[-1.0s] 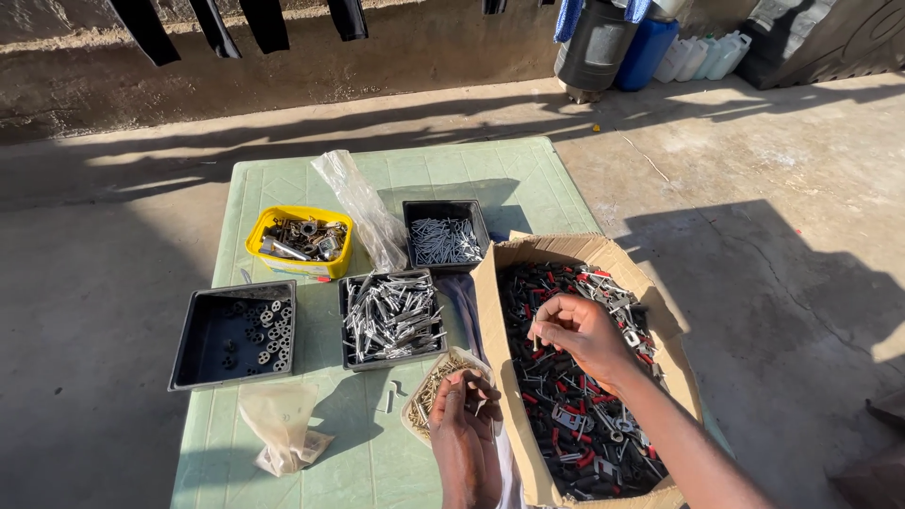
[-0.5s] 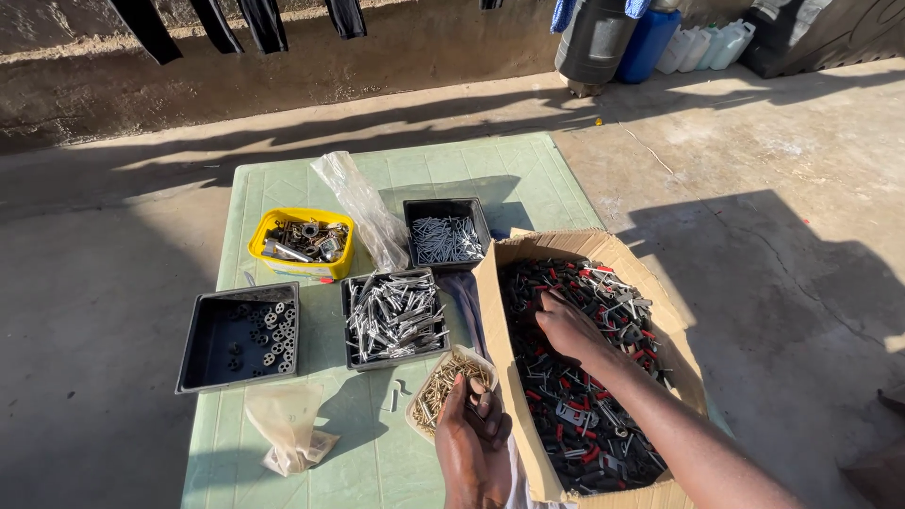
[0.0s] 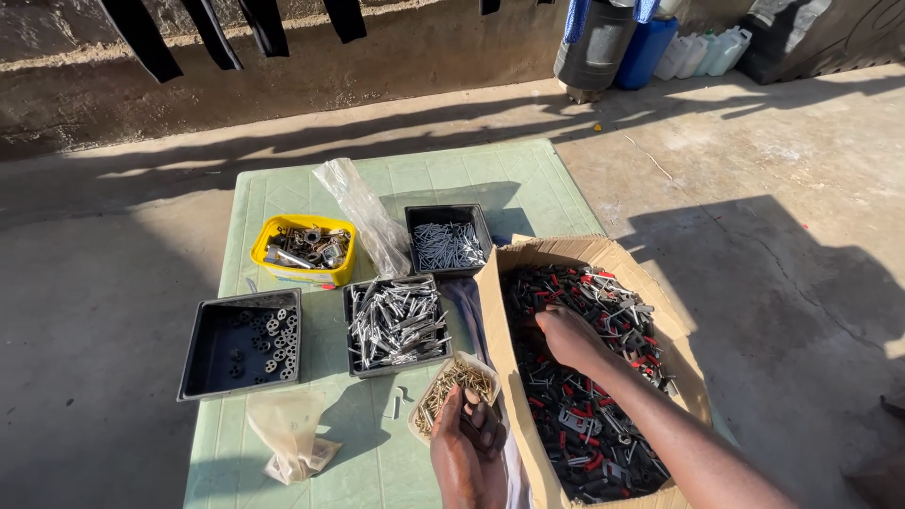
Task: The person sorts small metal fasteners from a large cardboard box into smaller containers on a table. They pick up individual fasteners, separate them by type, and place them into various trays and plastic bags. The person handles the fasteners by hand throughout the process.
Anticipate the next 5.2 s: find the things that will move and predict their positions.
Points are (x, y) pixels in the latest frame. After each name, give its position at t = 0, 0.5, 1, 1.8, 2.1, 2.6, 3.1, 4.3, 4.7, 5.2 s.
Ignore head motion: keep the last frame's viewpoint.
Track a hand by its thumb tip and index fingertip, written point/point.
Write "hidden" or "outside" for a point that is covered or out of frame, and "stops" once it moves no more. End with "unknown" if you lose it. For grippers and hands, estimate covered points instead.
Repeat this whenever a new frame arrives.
handful of brass screws: (474, 421) (468, 423) (469, 419) (461, 426) (454, 426) (458, 423) (475, 398) (481, 404) (467, 414) (469, 417)
left hand: (458, 390)/(472, 405) (452, 392)/(469, 405) (452, 391)/(467, 395) (444, 387)/(456, 401) (436, 388)/(449, 404) (444, 389)/(455, 404) (445, 367)/(476, 370) (455, 373)/(481, 371) (450, 380)/(467, 387) (454, 381)/(469, 390)
right hand: (563, 330)/(556, 338) (545, 323)/(549, 326) (544, 313)/(547, 316) (552, 336)/(556, 343) (559, 340)/(551, 350) (556, 340)/(560, 345) (518, 345)/(516, 338) (527, 354)/(524, 362) (558, 318)/(553, 323) (532, 322)/(535, 326)

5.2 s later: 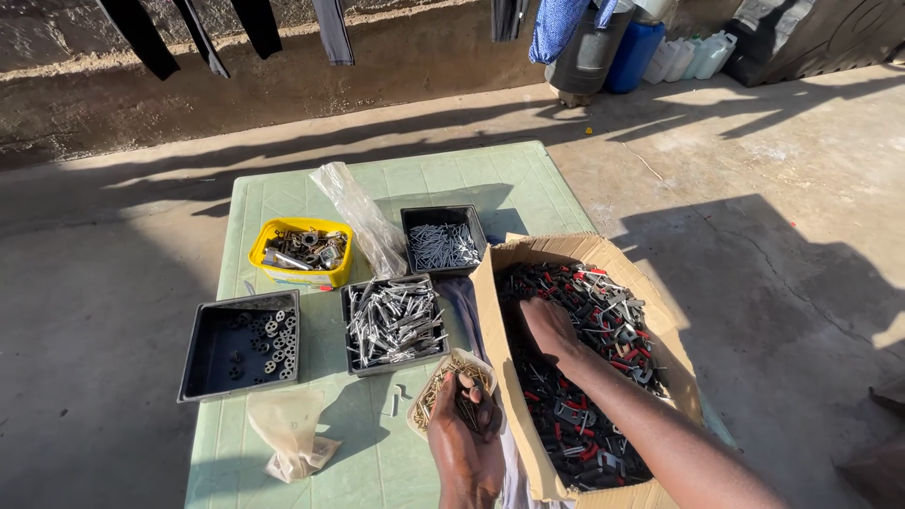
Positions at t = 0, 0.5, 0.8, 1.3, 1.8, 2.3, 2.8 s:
handful of brass screws: (467, 410) (464, 410) (471, 406) (471, 414) (445, 421) hidden hidden
left hand: (451, 376)/(466, 384) (449, 376)/(468, 385) (451, 375)/(472, 377) (458, 376)/(468, 388) (430, 383)/(438, 391) (479, 384)/(477, 406) (466, 387)/(469, 410)
right hand: (526, 319)/(529, 323) (552, 317)/(544, 325) (538, 320)/(537, 325) (570, 355)/(558, 354) (601, 402)/(577, 382) (560, 356)/(546, 345) (555, 345)/(554, 353)

